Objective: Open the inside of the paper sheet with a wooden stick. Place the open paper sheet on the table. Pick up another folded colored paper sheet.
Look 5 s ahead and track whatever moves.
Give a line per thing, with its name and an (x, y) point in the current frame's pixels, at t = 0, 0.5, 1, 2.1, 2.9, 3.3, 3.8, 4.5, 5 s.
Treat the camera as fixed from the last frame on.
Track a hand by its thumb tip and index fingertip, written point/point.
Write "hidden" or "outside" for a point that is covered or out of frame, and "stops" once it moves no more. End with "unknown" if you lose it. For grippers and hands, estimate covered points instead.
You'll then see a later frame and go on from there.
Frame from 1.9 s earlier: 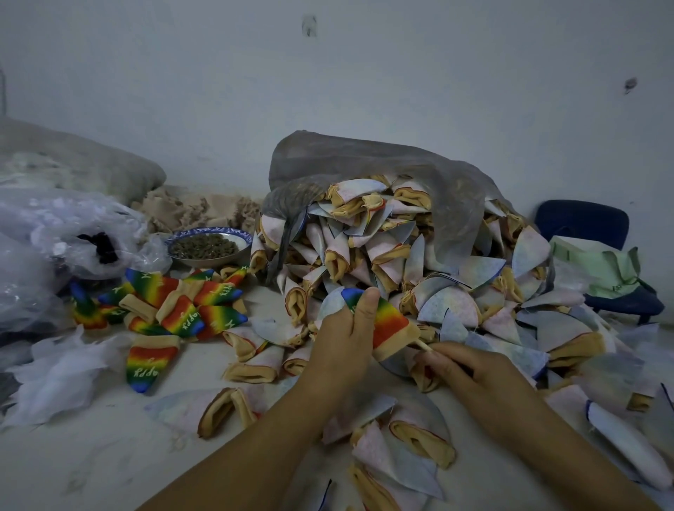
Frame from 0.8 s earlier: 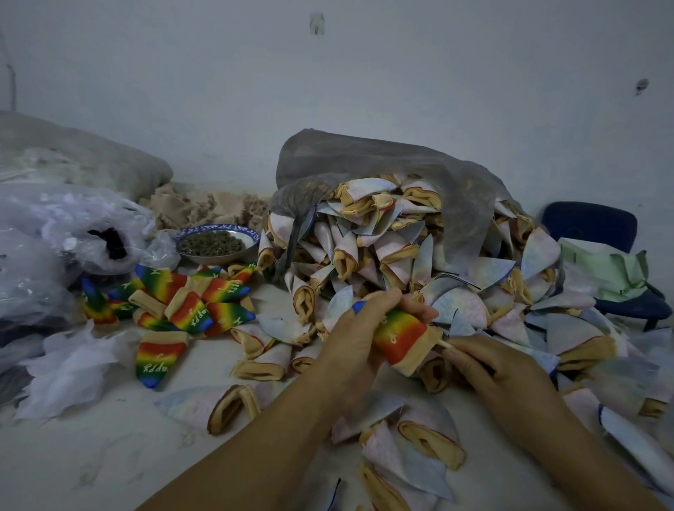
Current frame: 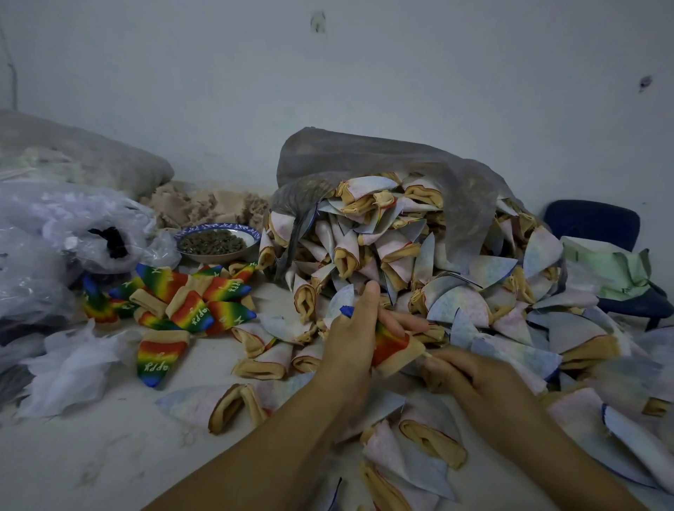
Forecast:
wooden stick: (428, 356) (443, 344) (446, 353) (486, 295) (434, 332) (423, 343) (434, 314) (454, 312) (480, 305)
rainbow triangular sheet with tan cuff: (390, 343) (403, 320) (409, 327) (402, 286) (258, 276) stops
rainbow triangular sheet with tan cuff: (427, 374) (427, 374) (427, 374) (427, 374) (427, 374) (432, 371) (437, 359) (433, 334) (439, 336)
left hand: (374, 280)/(403, 334) (411, 305)/(421, 319) (427, 318)/(414, 345) (410, 300)/(421, 307) (350, 265)/(381, 285) (423, 349)/(415, 353) (413, 331)/(423, 341) (409, 308)/(419, 314) (424, 311)/(437, 321)
right hand: (434, 364)/(421, 379) (440, 351)/(432, 355) (436, 352)/(419, 355) (468, 314)/(470, 341) (438, 349)/(430, 354) (428, 355)/(418, 340) (430, 338)/(430, 338) (425, 329)/(430, 325) (444, 320)/(437, 326)

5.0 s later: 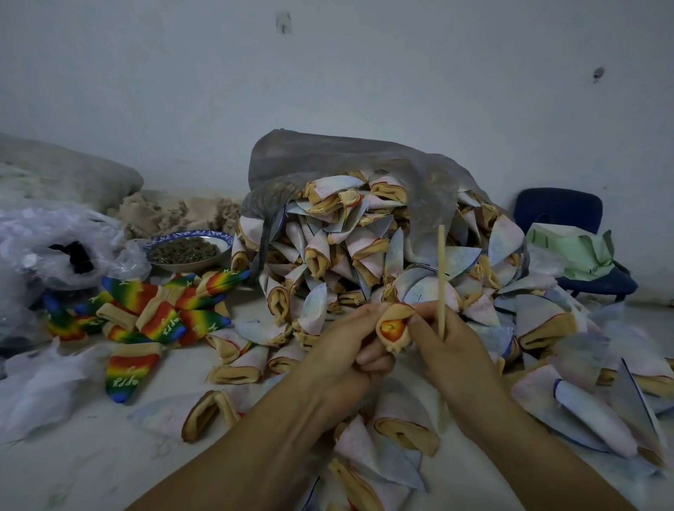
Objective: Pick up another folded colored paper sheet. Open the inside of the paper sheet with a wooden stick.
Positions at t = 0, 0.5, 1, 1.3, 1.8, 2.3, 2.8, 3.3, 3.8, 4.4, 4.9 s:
wooden stick: (441, 295) (455, 313) (429, 289) (448, 303) (447, 308) (455, 316) (410, 301) (362, 335) (371, 338) (367, 326) (369, 331)
rainbow triangular sheet with tan cuff: (394, 328) (404, 318) (405, 318) (401, 325) (396, 323) (412, 315) (362, 317) (326, 311) (348, 325) (317, 310) (324, 312)
left hand: (390, 304)/(402, 313) (393, 312)/(396, 301) (381, 308)/(395, 304) (384, 309)/(399, 307) (374, 309)/(388, 307) (414, 307)/(401, 262) (364, 280)/(366, 294) (327, 275)/(337, 282) (358, 291)/(355, 317) (330, 280)/(320, 307) (345, 287)/(329, 317)
right hand: (409, 312)/(403, 318) (422, 306)/(408, 313) (411, 321)/(414, 315) (418, 315)/(410, 322) (424, 312)/(412, 321) (430, 307)/(428, 327) (399, 319)/(389, 344) (384, 347)/(367, 313) (380, 342)/(367, 337) (396, 338)/(390, 333) (384, 339)/(373, 345)

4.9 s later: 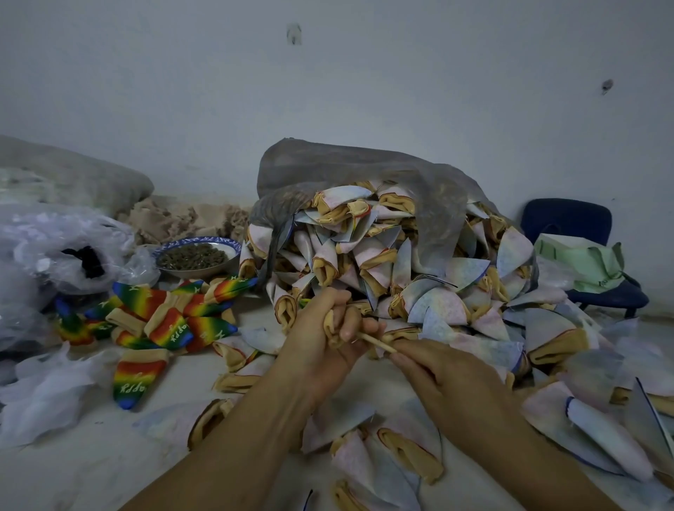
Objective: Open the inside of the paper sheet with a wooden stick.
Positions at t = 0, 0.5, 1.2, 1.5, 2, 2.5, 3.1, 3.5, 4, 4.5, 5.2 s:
wooden stick: (377, 342) (368, 343) (376, 347) (373, 356) (389, 342) (402, 338) (391, 347) (410, 339) (417, 334) (409, 347) (401, 348)
rainbow triangular sheet with tan cuff: (334, 325) (328, 311) (327, 320) (325, 317) (347, 315) (354, 318) (353, 315) (362, 316) (373, 313) (374, 315) (361, 325)
left hand: (354, 298)/(338, 328) (351, 283)/(363, 301) (352, 292)/(357, 327) (339, 283)/(353, 328) (343, 291)/(375, 294) (370, 301)/(389, 295) (370, 303)/(392, 302) (347, 285)/(365, 287) (359, 294)/(374, 296) (368, 303)/(380, 302) (358, 289)/(390, 309)
right hand: (393, 352)/(380, 357) (380, 354)/(362, 368) (390, 358)/(380, 371) (382, 359)/(371, 382) (398, 351)/(392, 366) (413, 350)/(401, 357) (398, 356)/(389, 371) (416, 348)/(411, 351) (423, 344)/(416, 349) (414, 351)/(404, 372) (408, 353)/(402, 373)

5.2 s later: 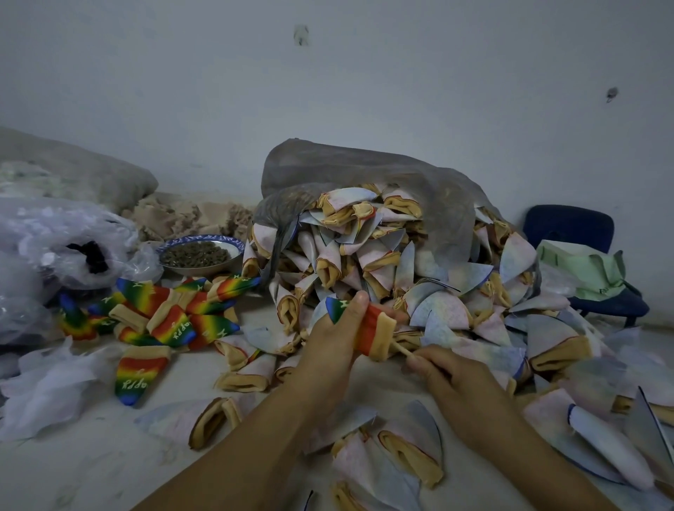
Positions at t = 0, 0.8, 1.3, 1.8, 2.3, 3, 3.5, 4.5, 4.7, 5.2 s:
wooden stick: (403, 351) (422, 330) (417, 333) (424, 328) (417, 322) (438, 296) (462, 285) (429, 293) (433, 295) (465, 288)
rainbow triangular sheet with tan cuff: (364, 327) (372, 317) (374, 309) (383, 301) (341, 296) (405, 321) (409, 332) (391, 323) (387, 323) (412, 341)
left hand: (362, 291)/(394, 311) (378, 302)/(384, 322) (382, 301)/(388, 329) (382, 300)/(393, 308) (346, 294)/(348, 297) (392, 293)/(397, 319) (398, 313)/(398, 307) (382, 306)/(393, 324) (378, 306)/(396, 321) (401, 321)/(409, 325)
right hand: (410, 356)/(404, 375) (430, 353)/(437, 350) (423, 341)/(408, 354) (431, 338)/(421, 350) (432, 342)/(451, 362) (412, 334)/(414, 342) (436, 323)/(423, 326) (403, 340)/(398, 358) (407, 341)/(408, 363) (433, 326)/(423, 341)

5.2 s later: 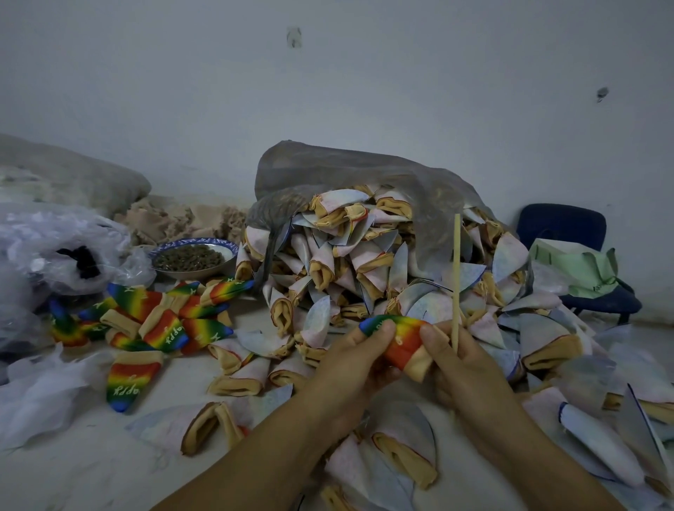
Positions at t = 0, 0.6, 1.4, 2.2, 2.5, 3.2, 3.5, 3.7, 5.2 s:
wooden stick: (456, 290) (452, 287) (493, 299) (369, 340) (380, 340) (372, 361) (377, 359) (381, 353) (418, 339)
rainbow triangular sheet with tan cuff: (404, 342) (412, 317) (456, 350) (312, 308) (316, 312) (339, 343) (336, 334) (343, 335) (364, 318)
left hand: (394, 323)/(402, 326) (405, 325)/(412, 334) (430, 351)/(425, 377) (300, 286)/(322, 278) (301, 283)/(321, 279) (315, 273)/(328, 318) (303, 285)/(328, 306) (314, 284)/(331, 311) (356, 287)/(365, 275)
right hand: (424, 328)/(415, 342) (425, 325)/(415, 339) (457, 308)/(444, 307) (417, 368)/(394, 347) (414, 359)/(395, 335) (382, 364)/(366, 388) (387, 365)/(373, 380) (386, 360)/(374, 375) (421, 350)/(405, 347)

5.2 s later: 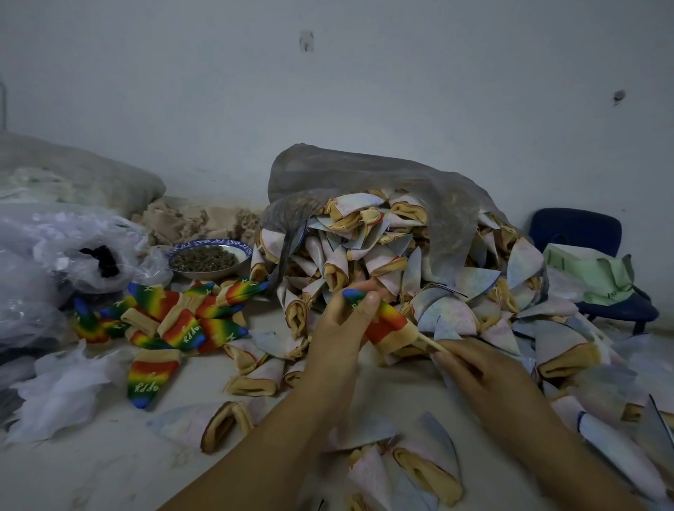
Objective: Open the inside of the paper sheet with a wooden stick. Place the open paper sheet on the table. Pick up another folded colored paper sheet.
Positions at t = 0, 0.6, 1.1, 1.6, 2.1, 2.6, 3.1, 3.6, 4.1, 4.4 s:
wooden stick: (433, 343) (414, 320) (433, 324) (502, 284) (473, 280) (474, 285) (477, 306) (476, 309) (471, 293) (461, 297)
rainbow triangular sheet with tan cuff: (383, 322) (324, 293) (197, 287) stops
rainbow triangular sheet with pale lining: (403, 352) (403, 352) (403, 352) (453, 354) (438, 345) (429, 336) (416, 340) (422, 335) (419, 352) (418, 356)
left hand: (373, 291)/(381, 279) (314, 278)/(330, 288) (374, 310)/(390, 326) (443, 355)/(433, 321) (423, 342)/(437, 342) (416, 336)/(422, 330) (407, 321)/(409, 325) (434, 336)/(439, 302) (437, 357)/(438, 322) (438, 363)/(439, 323)
right hand: (436, 355)/(420, 351) (452, 352)/(453, 365) (459, 361)/(467, 360) (465, 320)/(468, 329) (446, 327)/(449, 320) (443, 329)/(442, 329) (441, 336)/(425, 344) (444, 329)/(429, 340) (439, 338)/(427, 348) (431, 349)/(423, 360)

